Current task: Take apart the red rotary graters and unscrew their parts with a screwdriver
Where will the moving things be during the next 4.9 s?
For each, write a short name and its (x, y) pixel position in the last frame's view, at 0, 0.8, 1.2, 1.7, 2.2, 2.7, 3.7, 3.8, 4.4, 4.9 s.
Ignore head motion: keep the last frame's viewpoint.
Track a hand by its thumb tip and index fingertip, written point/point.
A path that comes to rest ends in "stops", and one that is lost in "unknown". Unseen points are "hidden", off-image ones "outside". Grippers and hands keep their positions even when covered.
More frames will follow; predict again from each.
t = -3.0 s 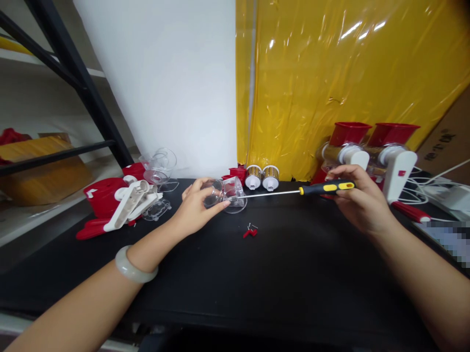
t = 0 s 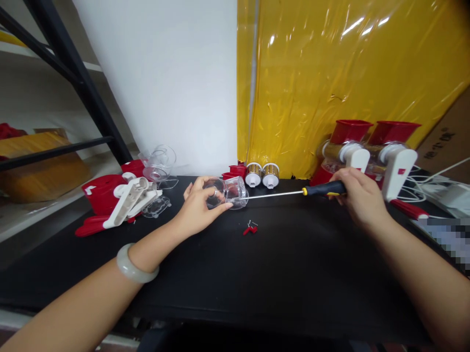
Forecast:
left hand: (230, 204)/(224, 202) (229, 201)/(225, 199) (230, 202)/(225, 199) (233, 204)/(226, 201) (232, 200)/(223, 198) (227, 204)/(225, 189) (227, 201)/(223, 187) stops
right hand: (343, 169)/(335, 180) (370, 166)/(340, 176) (343, 177)/(342, 173) (336, 173)/(339, 175) (333, 171)/(334, 178) (360, 162)/(327, 182) (342, 177)/(339, 170) (348, 169)/(334, 175) (336, 170)/(327, 180) (340, 171)/(328, 179)

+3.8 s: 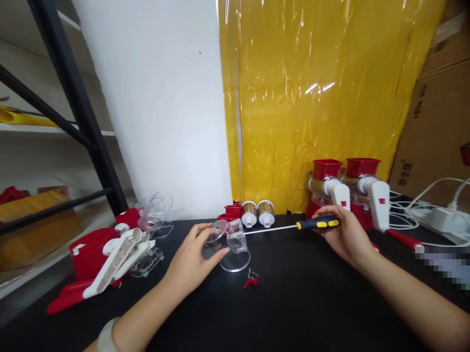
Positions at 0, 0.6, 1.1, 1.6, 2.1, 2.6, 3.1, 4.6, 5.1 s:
right hand: (336, 206)/(325, 213) (325, 207)/(321, 217) (329, 208)/(321, 217) (328, 209)/(321, 214) (325, 215)/(321, 212) (327, 212)/(322, 212) (332, 206)/(320, 215) stops

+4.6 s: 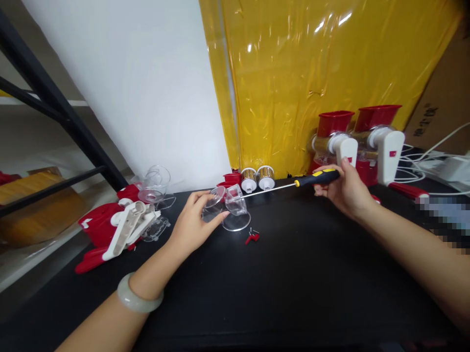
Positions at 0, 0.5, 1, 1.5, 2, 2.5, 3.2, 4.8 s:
black and yellow screwdriver: (292, 185) (292, 185) (292, 184) (292, 184) (292, 184) (292, 186) (293, 186) (283, 171)
left hand: (225, 213)/(217, 199) (224, 213)/(217, 199) (224, 213)/(217, 200) (225, 213)/(218, 200) (224, 214)/(218, 200) (225, 213)/(218, 199) (225, 214)/(218, 200) (230, 207)/(217, 189)
right hand: (331, 162)/(320, 174) (333, 163)/(323, 173) (333, 164)/(323, 173) (331, 163)/(324, 174) (334, 161)/(323, 173) (334, 161)/(324, 176) (325, 175)/(325, 170) (313, 148)/(315, 162)

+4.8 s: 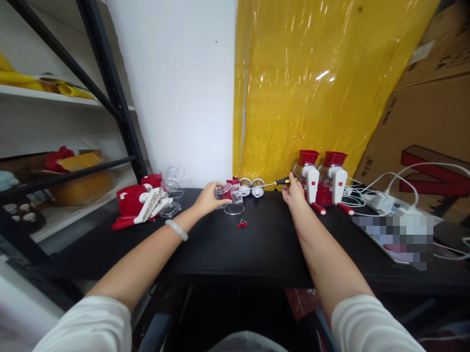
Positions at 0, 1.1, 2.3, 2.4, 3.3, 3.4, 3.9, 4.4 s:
left hand: (231, 202)/(224, 188) (221, 201)/(213, 192) stops
right hand: (291, 172)/(292, 181) (293, 178)/(294, 183) (293, 177)/(295, 180) (295, 179)/(296, 180) (293, 179)/(293, 182) (294, 180)/(293, 183) (296, 176)/(294, 181) (298, 178)/(295, 180)

